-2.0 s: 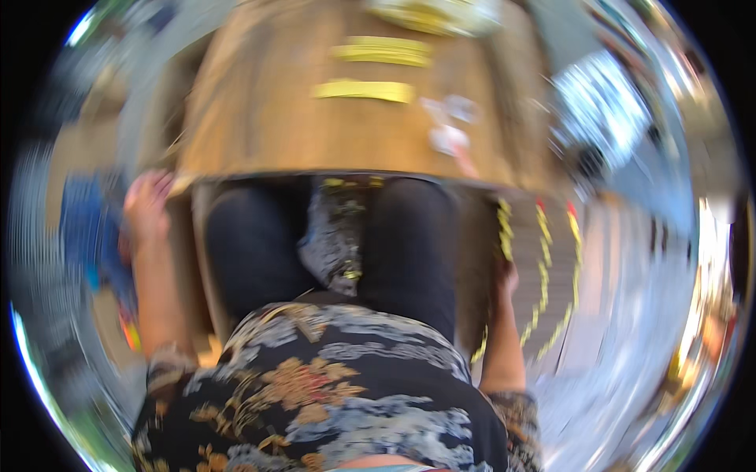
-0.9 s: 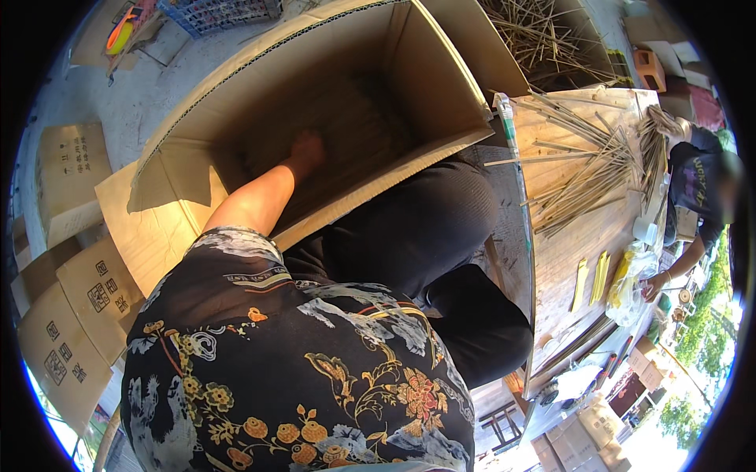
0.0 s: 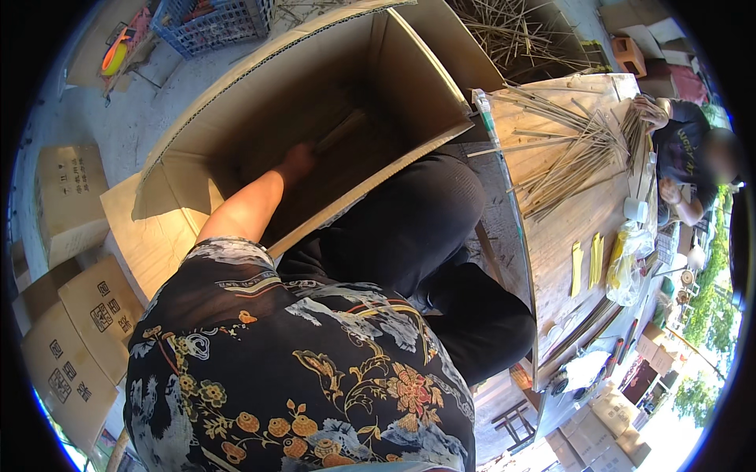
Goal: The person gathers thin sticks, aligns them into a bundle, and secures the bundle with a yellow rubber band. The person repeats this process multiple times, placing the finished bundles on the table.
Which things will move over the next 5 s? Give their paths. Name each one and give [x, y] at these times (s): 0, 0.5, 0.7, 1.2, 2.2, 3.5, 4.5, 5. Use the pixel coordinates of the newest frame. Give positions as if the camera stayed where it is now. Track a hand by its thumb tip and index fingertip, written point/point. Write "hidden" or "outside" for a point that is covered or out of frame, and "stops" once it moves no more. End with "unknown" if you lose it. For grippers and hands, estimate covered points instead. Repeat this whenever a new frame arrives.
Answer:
bundle of thin brown sticks: [314, 150] [319, 125] [336, 48] [667, 294] [633, 265] [582, 259] stops
left hand: [316, 157]/[316, 151] [341, 135]/[339, 129] [391, 60]/[389, 48] [678, 337]/[681, 325] [649, 316]/[653, 304] [611, 238]/[619, 228] [601, 242]/[617, 235] [603, 235]/[611, 240]
right hand: [412, 278]/[412, 284] [485, 349]/[481, 349] [533, 364]/[530, 359] [590, 297]/[609, 270] [577, 256]/[586, 240] [550, 308]/[536, 290] [544, 301]/[530, 273] [542, 306]/[536, 276]

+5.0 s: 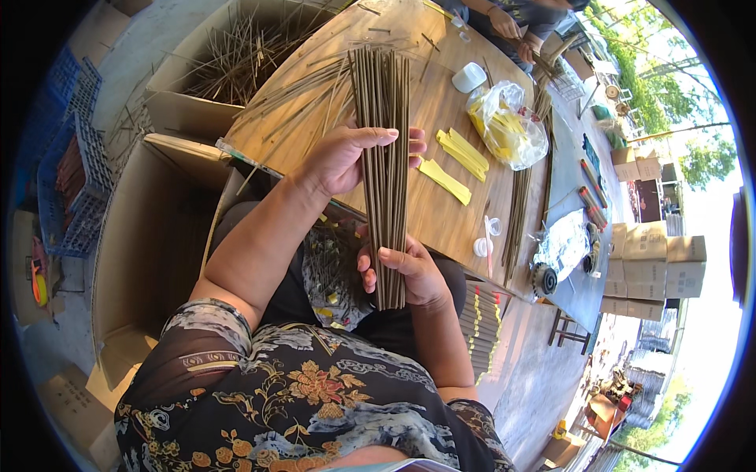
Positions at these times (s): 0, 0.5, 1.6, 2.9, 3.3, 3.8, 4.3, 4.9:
bundle of thin brown sticks: [385, 181] [397, 176] [390, 172] [369, 161] [369, 167] [450, 129] [443, 135] [444, 140]
left hand: [385, 139]/[413, 132] [390, 139]/[400, 128] [395, 140]/[419, 129] [395, 128]/[391, 130] [400, 121]/[388, 130] [491, 149]/[482, 134] [480, 156]/[468, 151] [505, 154]/[487, 147]
right hand: [384, 250]/[363, 230] [394, 241]/[376, 224] [391, 238]/[371, 227] [353, 243]/[362, 245] [351, 241]/[360, 240] [392, 159]/[405, 139] [388, 160]/[395, 135] [381, 195]/[382, 189]

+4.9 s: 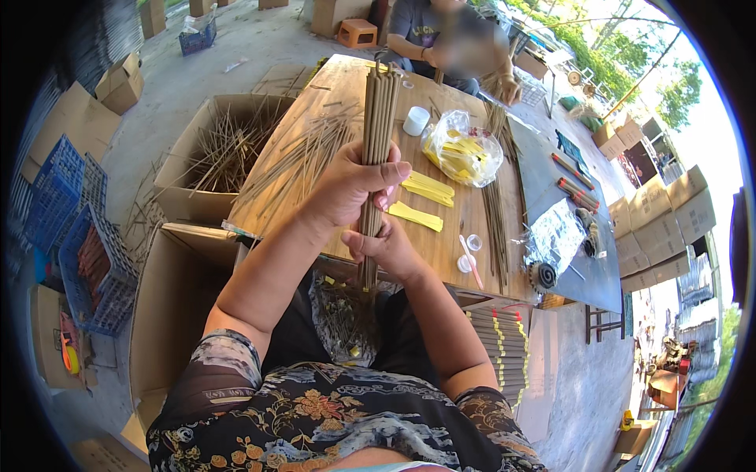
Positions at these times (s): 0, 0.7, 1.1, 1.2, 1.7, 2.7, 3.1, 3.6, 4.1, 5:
bundle of thin brown sticks: [373, 179] [383, 179] [376, 173] [381, 175] [386, 179] [391, 182] [393, 183] [384, 175] [362, 190] [345, 238]
left hand: [408, 171]/[396, 171] [419, 183]/[403, 176] [415, 172]/[397, 170] [419, 174]/[398, 173] [425, 178]/[406, 181] [432, 180]/[411, 186] [432, 181]/[413, 184] [419, 171]/[403, 173] [384, 138]/[372, 150] [344, 172]/[343, 184]
right hand: [346, 235]/[349, 232] [346, 219]/[350, 185] [442, 131]/[434, 109] [434, 110]/[427, 88] [424, 117]/[426, 109] [424, 127]/[436, 119] [437, 118]/[447, 108] [443, 219]/[451, 208] [346, 239]/[360, 236] [337, 266]/[343, 274]

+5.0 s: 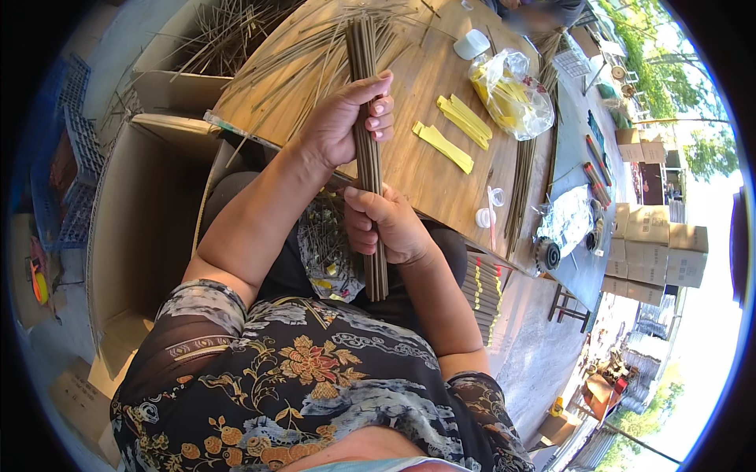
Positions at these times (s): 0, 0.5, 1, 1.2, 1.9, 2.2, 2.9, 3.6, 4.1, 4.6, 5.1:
bundle of thin brown sticks: [369, 159] [364, 153] [360, 163] [360, 162] [358, 170] [357, 170] [359, 164] [354, 160] stops
left hand: [391, 74]/[385, 89] [387, 80]/[383, 93] [377, 73]/[373, 90] [375, 70]/[371, 90] [369, 65]/[363, 86] [372, 68]/[373, 86] [378, 76]/[370, 92] [368, 70]/[358, 87] [361, 63]/[352, 83] [357, 57]/[348, 80] [361, 63]/[353, 80]
right hand: [349, 192]/[353, 202] [347, 186]/[357, 201] [347, 199]/[355, 209] [347, 196]/[355, 206] [348, 212]/[351, 219] [341, 203]/[350, 214] [343, 206]/[348, 213] [342, 203]/[353, 206] [343, 206]/[355, 213] [337, 216]/[346, 219] [338, 215]/[346, 220]

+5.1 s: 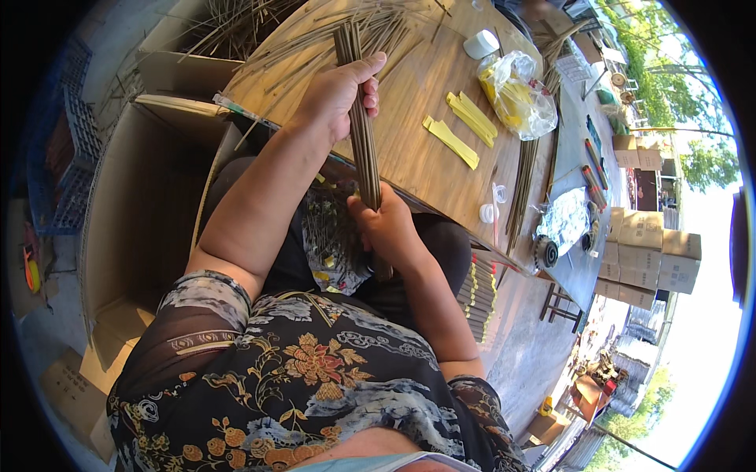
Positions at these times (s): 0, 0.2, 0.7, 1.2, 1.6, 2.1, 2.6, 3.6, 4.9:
bundle of thin brown sticks: [364, 151] [367, 168] [366, 169] [361, 165] [382, 143] [361, 135] [358, 144] [373, 123] [373, 143]
left hand: [383, 54]/[373, 70] [365, 36]/[360, 55] [356, 26]/[354, 50] [350, 27]/[344, 48] [400, 69]/[399, 89] [363, 35]/[356, 58] [365, 34]/[359, 54] [398, 62]/[385, 84] [397, 65]/[386, 83]
right hand: [349, 204]/[357, 209] [356, 224]/[366, 232] [358, 231]/[370, 237] [356, 224]/[361, 226] [368, 196]/[379, 199] [358, 206]/[373, 208] [353, 216]/[365, 224] [357, 188]/[370, 188] [348, 185]/[358, 194]

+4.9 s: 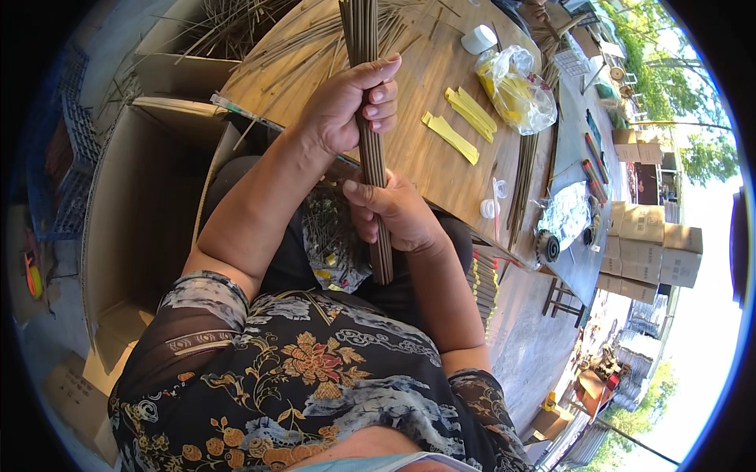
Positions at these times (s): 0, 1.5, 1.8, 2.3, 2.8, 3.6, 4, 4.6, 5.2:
bundle of thin brown sticks: [371, 139] [367, 135] [368, 134] [364, 129] [367, 129] [364, 127] [372, 119] [367, 115] [356, 107]
left hand: [393, 60]/[383, 78] [386, 58]/[380, 74] [384, 47]/[372, 71] [386, 56]/[375, 74] [385, 56]/[374, 76] [382, 49]/[366, 74] [391, 56]/[381, 82] [382, 47]/[377, 77] [350, 25]/[350, 53]
right hand: [347, 182]/[357, 190] [349, 180]/[365, 184] [346, 185]/[362, 191] [347, 180]/[361, 188] [353, 180]/[365, 187] [346, 188]/[361, 195] [352, 175]/[366, 182] [380, 155]/[381, 147] [394, 164]/[405, 174]

